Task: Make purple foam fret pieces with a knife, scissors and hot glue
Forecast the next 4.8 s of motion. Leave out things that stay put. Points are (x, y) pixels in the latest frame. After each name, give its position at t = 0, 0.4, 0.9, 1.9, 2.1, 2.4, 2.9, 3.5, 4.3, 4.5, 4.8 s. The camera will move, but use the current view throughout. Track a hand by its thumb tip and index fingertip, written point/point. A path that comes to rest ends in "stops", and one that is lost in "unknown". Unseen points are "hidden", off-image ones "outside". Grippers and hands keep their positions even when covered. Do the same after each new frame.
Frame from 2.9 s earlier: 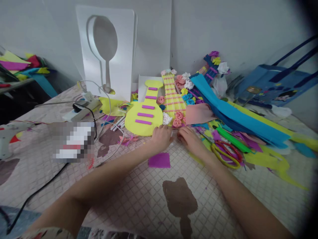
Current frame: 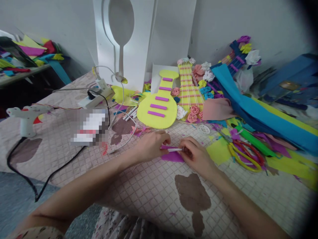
short white strip: (174, 150) (173, 150) (172, 148) (187, 138) (187, 137) (184, 140) (178, 147) (171, 155) stops
short white strip: (172, 147) (174, 146) (171, 146) (181, 134) (181, 134) (183, 134) (183, 134) (182, 134) hidden hidden hidden
left hand: (165, 150)/(167, 148) (162, 146)/(165, 148) (163, 152)/(165, 152) (172, 147)/(166, 147) (164, 143)/(158, 144) (152, 150)/(146, 152) (166, 160)/(169, 153) (153, 150)/(155, 148) (157, 158)/(160, 156) (160, 161)/(160, 159) (159, 161)/(161, 158)
right hand: (181, 151)/(180, 152) (182, 149)/(179, 147) (180, 147)/(176, 147) (185, 141)/(184, 135) (186, 140)/(185, 134) (188, 138)/(187, 135) (190, 139)/(188, 135) (179, 152)/(176, 151) (123, 105)/(119, 105) (121, 107)/(115, 106) (120, 103)/(118, 104)

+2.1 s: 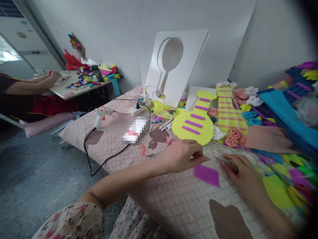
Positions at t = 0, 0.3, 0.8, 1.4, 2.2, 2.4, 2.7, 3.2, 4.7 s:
purple foam sheet: (158, 119) (158, 119) (158, 119) (158, 119) (158, 119) (158, 119) (159, 116) (179, 98) (227, 158)
short white strip: (225, 160) (221, 163) (215, 168) (206, 174) stops
left hand: (207, 159)/(198, 158) (192, 161)/(185, 162) (203, 177)/(206, 171) (189, 163)/(191, 162) (195, 172)/(196, 170) (197, 175)/(196, 173) (196, 175)/(196, 173) (187, 152)/(189, 152) (226, 152)/(225, 151)
right hand: (224, 163)/(223, 156) (227, 161)/(225, 158) (230, 163)/(228, 158) (217, 173)/(213, 171) (161, 116)/(158, 115) (158, 117)/(154, 115) (159, 114)/(157, 114) (181, 92)/(184, 93) (241, 165)/(238, 156)

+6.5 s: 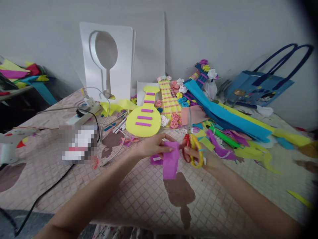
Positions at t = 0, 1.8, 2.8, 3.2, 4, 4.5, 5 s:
purple foam sheet: (171, 160) (163, 139) (167, 147) (167, 146) (167, 145) (168, 147) (168, 149)
red and yellow scissors: (192, 145) (205, 169) (199, 170) stops
left hand: (174, 151)/(174, 144) (166, 149)/(169, 131) (170, 154)/(172, 132) (171, 152)/(171, 133) (170, 151)/(171, 133) (171, 154)/(174, 142) (172, 156)/(174, 143)
right hand: (184, 148)/(185, 146) (202, 176)/(198, 176) (190, 176)/(194, 181) (191, 173)/(194, 181) unknown

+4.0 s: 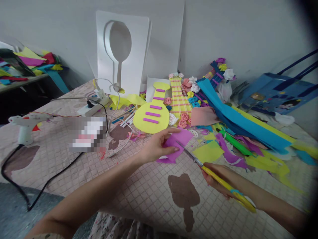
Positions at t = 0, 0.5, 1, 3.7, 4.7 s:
purple foam sheet: (177, 144) (177, 146) (177, 148) (175, 140) (187, 149)
red and yellow scissors: (212, 173) (212, 173) (212, 173) (233, 157) (235, 159)
left hand: (180, 151)/(182, 133) (180, 153)/(184, 141) (182, 156)/(183, 142) (178, 151)/(178, 141) (133, 109)/(133, 106)

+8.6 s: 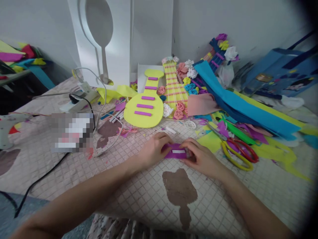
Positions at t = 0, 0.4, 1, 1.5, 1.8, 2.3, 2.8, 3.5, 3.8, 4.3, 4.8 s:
small purple foam rectangle: (167, 152) (163, 151) (152, 137) stops
white hot glue gun: (5, 127) (5, 127) (5, 127) (5, 127) (5, 127) (5, 127) (5, 127) (5, 127) (7, 130) (34, 137) (188, 165)
left hand: (170, 147)/(173, 146) (162, 144)/(160, 145) (176, 157)/(178, 153) (179, 162)/(176, 154) (176, 153)/(176, 154) (175, 150)/(177, 151) (175, 152)/(177, 151) (30, 150)/(19, 158) (18, 137)/(5, 144) (39, 168)/(54, 153) (148, 208)/(154, 175)
right hand: (185, 158)/(182, 150) (185, 149)/(183, 145) (186, 152)/(184, 148) (186, 153)/(183, 155) (185, 157)/(182, 153) (187, 151)/(184, 152) (185, 153)/(184, 154) (182, 154)/(181, 148) (182, 152)/(181, 149) (181, 161)/(177, 159) (179, 173)/(173, 172)

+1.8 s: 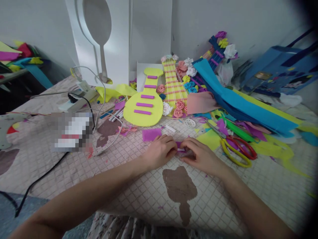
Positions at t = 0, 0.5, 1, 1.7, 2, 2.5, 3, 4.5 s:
purple foam sheet: (179, 147) (179, 147) (180, 148) (177, 147) (176, 147) (174, 152) stops
white hot glue gun: (4, 127) (4, 127) (4, 127) (4, 127) (3, 130) (28, 137) (188, 163) (208, 159)
left hand: (176, 151)/(176, 152) (175, 148)/(177, 149) (175, 150)/(177, 149) (28, 149)/(17, 157) (16, 137)/(3, 144) (38, 166)/(53, 152) (148, 205)/(154, 172) (67, 121)/(60, 110)
right hand: (184, 155)/(181, 151) (187, 149)/(183, 150) (184, 151)/(183, 152) (181, 152)/(180, 146) (182, 150)/(180, 147) (180, 158)/(177, 157) (179, 171)/(173, 169) (198, 165)/(197, 178)

